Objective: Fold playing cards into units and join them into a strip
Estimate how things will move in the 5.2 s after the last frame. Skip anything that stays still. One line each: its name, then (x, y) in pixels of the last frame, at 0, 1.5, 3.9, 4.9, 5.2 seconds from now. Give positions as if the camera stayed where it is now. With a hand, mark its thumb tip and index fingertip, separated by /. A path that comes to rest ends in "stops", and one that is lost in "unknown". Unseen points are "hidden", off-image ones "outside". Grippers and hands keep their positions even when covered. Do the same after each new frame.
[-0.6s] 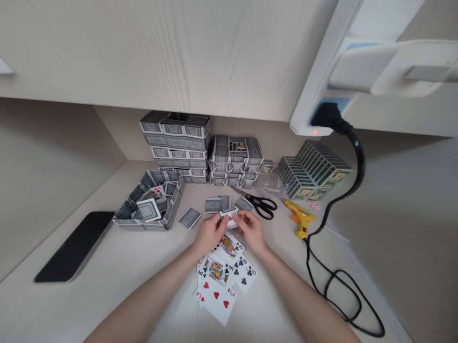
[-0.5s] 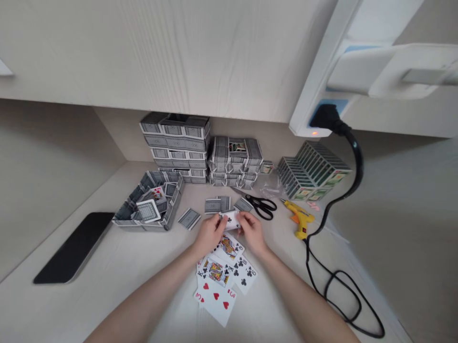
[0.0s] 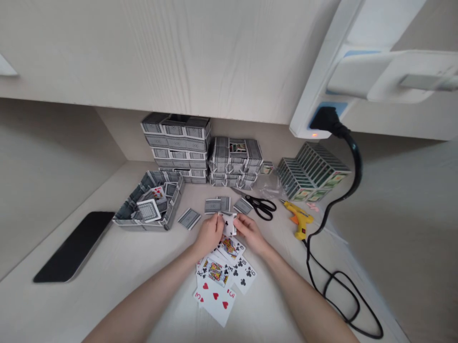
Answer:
left hand: (222, 218)/(225, 223) (223, 219)/(223, 221) (236, 237)/(233, 213) stops
right hand: (235, 222)/(234, 226) (240, 216)/(235, 224) (243, 212)/(238, 206) (234, 222)/(231, 210) (235, 221)/(231, 208)

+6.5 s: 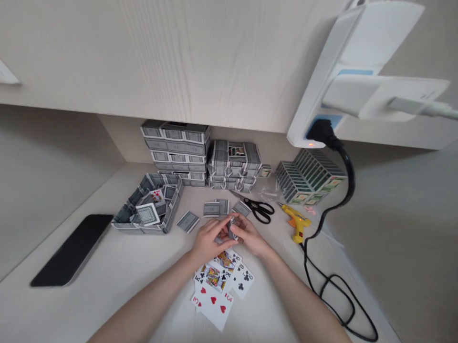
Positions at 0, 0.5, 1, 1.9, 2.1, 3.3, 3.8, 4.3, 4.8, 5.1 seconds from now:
folded grey-backed playing card unit: (231, 230) (234, 222) (233, 224) (229, 220) (228, 221) (229, 220) (228, 222) (231, 225) (228, 228) (224, 229)
left hand: (235, 243)/(232, 219) (224, 227)/(224, 211) (227, 233)/(232, 219) (225, 231)/(226, 212) (224, 231)/(227, 212) (223, 229)/(227, 212) (224, 231)/(229, 213) (227, 228)/(229, 224) (224, 223)/(223, 226) (219, 218)/(218, 223)
right hand: (233, 228)/(230, 217) (225, 234)/(232, 213) (223, 238)/(231, 217) (236, 220)/(234, 218) (236, 221)/(235, 219) (230, 227)/(230, 219) (230, 229)/(229, 227) (233, 226)/(229, 223) (234, 223)/(234, 227) (227, 230)/(227, 232)

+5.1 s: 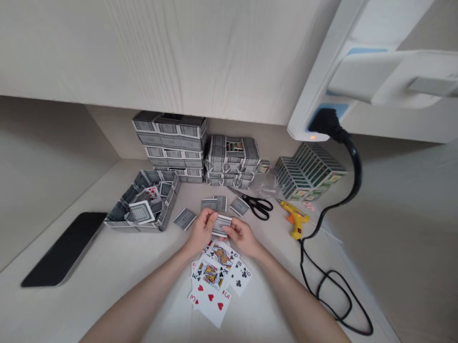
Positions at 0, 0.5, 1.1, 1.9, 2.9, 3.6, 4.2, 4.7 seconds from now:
folded grey-backed playing card unit: (222, 226) (228, 217) (208, 197) (206, 193) stops
pair of playing cards (black king and queen): (215, 264) (215, 264) (215, 264) (218, 250) (228, 226) (225, 215) stops
left hand: (217, 215)/(216, 220) (222, 218)/(219, 226) (210, 207)/(209, 203) (213, 216)/(214, 212) (222, 218)/(222, 225) (222, 218)/(221, 216) (219, 214)/(217, 219) (219, 215)/(218, 220)
right hand: (225, 227)/(224, 229) (231, 217)/(230, 223) (223, 230)/(223, 223) (215, 268)/(216, 238) (234, 217)/(237, 209) (232, 217)/(232, 214) (233, 218)/(231, 219) (232, 218)/(231, 218)

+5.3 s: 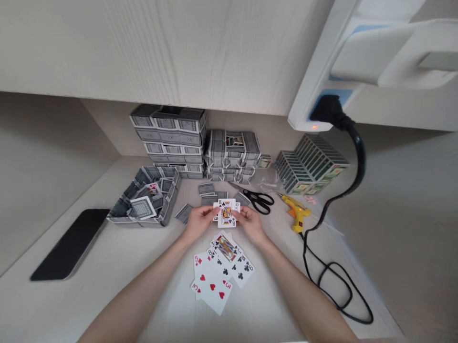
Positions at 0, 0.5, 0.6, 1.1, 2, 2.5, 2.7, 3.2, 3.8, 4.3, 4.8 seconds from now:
left hand: (221, 210)/(222, 212) (220, 210)/(221, 212) (221, 210)/(221, 213) (217, 209)/(217, 219) (226, 213)/(223, 217) (224, 211)/(219, 219) (222, 211)/(216, 221) (220, 212)/(217, 225) stops
right hand: (233, 213)/(232, 211) (233, 213)/(231, 211) (232, 215)/(230, 210) (233, 213)/(232, 210) (231, 216)/(231, 215) (230, 217)/(232, 217) (229, 219)/(232, 218) (228, 221)/(229, 217) (225, 226)/(227, 223) (225, 224)/(228, 221) (233, 214)/(232, 211)

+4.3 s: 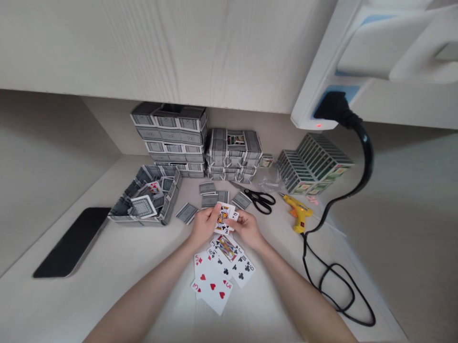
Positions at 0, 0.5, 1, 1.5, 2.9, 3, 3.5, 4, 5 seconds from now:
left hand: (219, 207)/(216, 223) (224, 213)/(218, 225) (225, 214)/(218, 225) (222, 211)/(223, 213) (224, 213)/(220, 220) (224, 213)/(221, 220) (225, 213)/(221, 224) (222, 212)/(218, 222) (228, 220)/(223, 232)
right hand: (226, 223)/(229, 221) (234, 214)/(232, 211) (233, 213)/(231, 209) (232, 215)/(230, 211) (231, 219)/(229, 214) (231, 219)/(230, 214) (230, 221)/(231, 216) (236, 214)/(229, 213) (235, 215)/(232, 214)

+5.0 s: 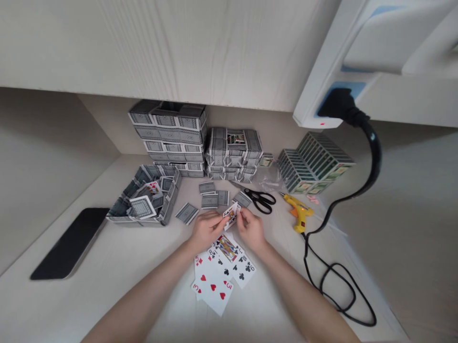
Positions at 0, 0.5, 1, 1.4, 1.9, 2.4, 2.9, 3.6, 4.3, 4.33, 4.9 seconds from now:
left hand: (228, 221)/(223, 232) (229, 223)/(226, 232) (229, 226)/(234, 221) (230, 229)/(237, 220) (228, 223)/(230, 222) (228, 223)/(227, 228) (225, 220)/(223, 227) (225, 220)/(222, 230) (221, 214)/(216, 226) (220, 214)/(216, 225) (225, 214)/(222, 225)
right hand: (236, 215)/(233, 214) (240, 213)/(236, 204) (241, 214)/(237, 207) (242, 215)/(238, 209) (240, 212)/(238, 206) (237, 213)/(236, 216) (236, 214)/(233, 211) (235, 215)/(233, 214) (236, 213)/(234, 213) (236, 213)/(234, 213) (243, 207)/(236, 217)

